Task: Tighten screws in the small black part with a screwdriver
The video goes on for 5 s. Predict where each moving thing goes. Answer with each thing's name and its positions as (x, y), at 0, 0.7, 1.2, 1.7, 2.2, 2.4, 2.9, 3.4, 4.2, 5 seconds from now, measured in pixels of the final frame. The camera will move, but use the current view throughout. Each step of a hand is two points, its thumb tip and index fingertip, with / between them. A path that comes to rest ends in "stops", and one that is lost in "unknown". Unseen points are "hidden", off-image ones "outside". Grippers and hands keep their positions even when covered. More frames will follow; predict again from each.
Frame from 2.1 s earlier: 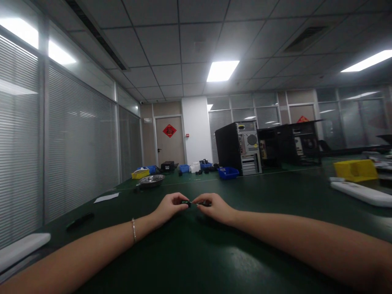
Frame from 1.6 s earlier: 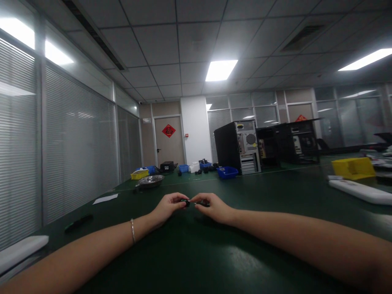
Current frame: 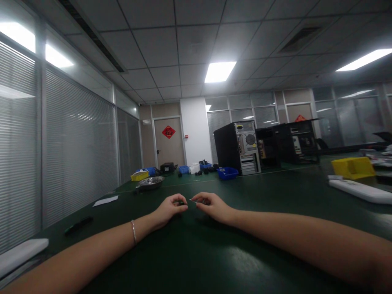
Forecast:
small black part: (182, 204) (185, 202) (187, 204) (187, 204) (185, 211) (184, 213) (184, 213) (183, 214) (187, 208) (192, 201)
left hand: (188, 208)/(188, 203) (187, 203)/(189, 198) (188, 205)/(190, 200) (186, 204)/(188, 200) (189, 210)/(191, 210) (191, 214)/(193, 217) (191, 215)/(190, 212) (181, 224)/(187, 212) (186, 217)/(189, 204) (194, 208)/(191, 199)
right hand: (197, 205)/(193, 201) (198, 206)/(193, 202) (198, 208)/(193, 204) (197, 208)/(191, 204) (198, 203)/(194, 199) (198, 203)/(193, 199) (198, 210)/(195, 204) (196, 222)/(193, 211) (199, 210)/(195, 201) (198, 205)/(196, 196)

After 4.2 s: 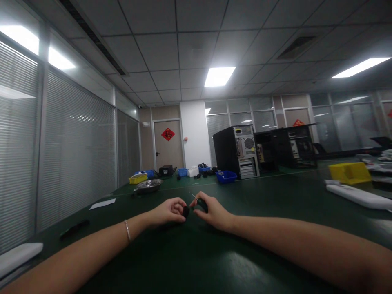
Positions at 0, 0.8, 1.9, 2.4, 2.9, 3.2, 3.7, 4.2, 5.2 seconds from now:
small black part: (186, 212) (190, 205) (128, 185) (130, 184) (132, 184) (184, 202) (184, 206) stops
left hand: (184, 221)/(187, 208) (192, 212)/(189, 203) (127, 184)/(129, 184) unknown
right hand: (197, 214)/(194, 204) (197, 209)/(194, 200) (197, 213)/(191, 208) (196, 217)/(191, 212) (196, 211)/(192, 207) (197, 203)/(196, 196) (197, 209)/(192, 206) (196, 209)/(191, 206) (195, 206)/(190, 203)

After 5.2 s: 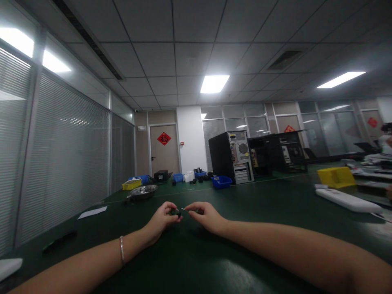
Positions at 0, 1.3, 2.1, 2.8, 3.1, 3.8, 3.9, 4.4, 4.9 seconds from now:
small black part: (178, 213) (178, 210) (181, 212) (181, 211) (181, 211) (182, 228) (181, 228) (182, 221) (181, 218)
left hand: (180, 217)/(178, 209) (180, 210)/(181, 209) (180, 211)/(183, 207) (180, 211)/(182, 207) (180, 210)/(183, 206) (184, 221)/(189, 220) (183, 218)/(186, 220) (185, 228)/(185, 219) (184, 228)/(184, 213)
right hand: (189, 213)/(184, 210) (190, 215)/(184, 210) (190, 214)/(184, 210) (190, 214)/(185, 211) (190, 213)/(185, 210) (192, 209)/(187, 207) (192, 209)/(187, 207) (196, 227)/(191, 217) (193, 227)/(191, 215)

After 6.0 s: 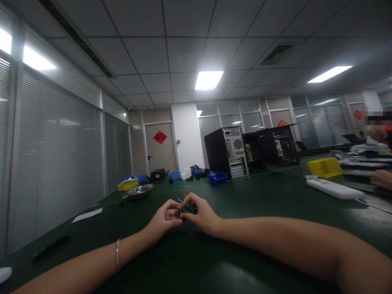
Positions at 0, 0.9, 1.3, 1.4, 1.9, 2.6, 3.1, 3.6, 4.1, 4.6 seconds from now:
small black part: (179, 213) (160, 194) (91, 196) (90, 195) (120, 195) (174, 209) stops
left hand: (183, 221)/(181, 209) (159, 193)/(162, 194) (93, 198)/(95, 202) (92, 197)/(94, 202) (130, 189)/(130, 196) (176, 212)/(179, 209) (176, 212)/(181, 208) (176, 210)/(180, 207) stops

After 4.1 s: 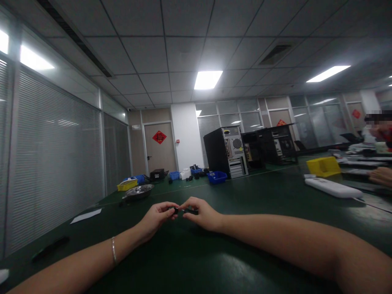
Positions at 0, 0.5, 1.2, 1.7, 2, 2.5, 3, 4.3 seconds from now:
small black part: (175, 211) (175, 210) (173, 208) (172, 209) (168, 206) (173, 209) (174, 209) (176, 224)
left hand: (176, 210)/(180, 208) (174, 209)/(178, 207) (173, 206)/(175, 201) (171, 203)/(175, 204) (173, 206)/(175, 204) (173, 210)/(177, 205) (174, 209)/(178, 204) (178, 220)/(183, 221)

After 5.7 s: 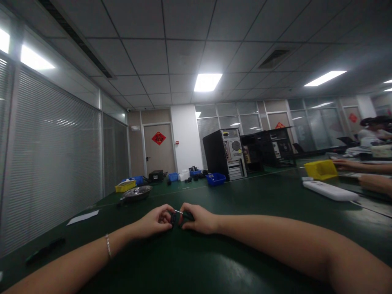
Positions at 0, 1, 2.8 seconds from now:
small black part: (174, 219) (177, 217) (108, 196)
left hand: (171, 228)/(176, 215) (180, 225)/(181, 214) (109, 196)/(112, 197)
right hand: (185, 231)/(181, 217) (182, 220)/(180, 210) (183, 220)/(179, 214)

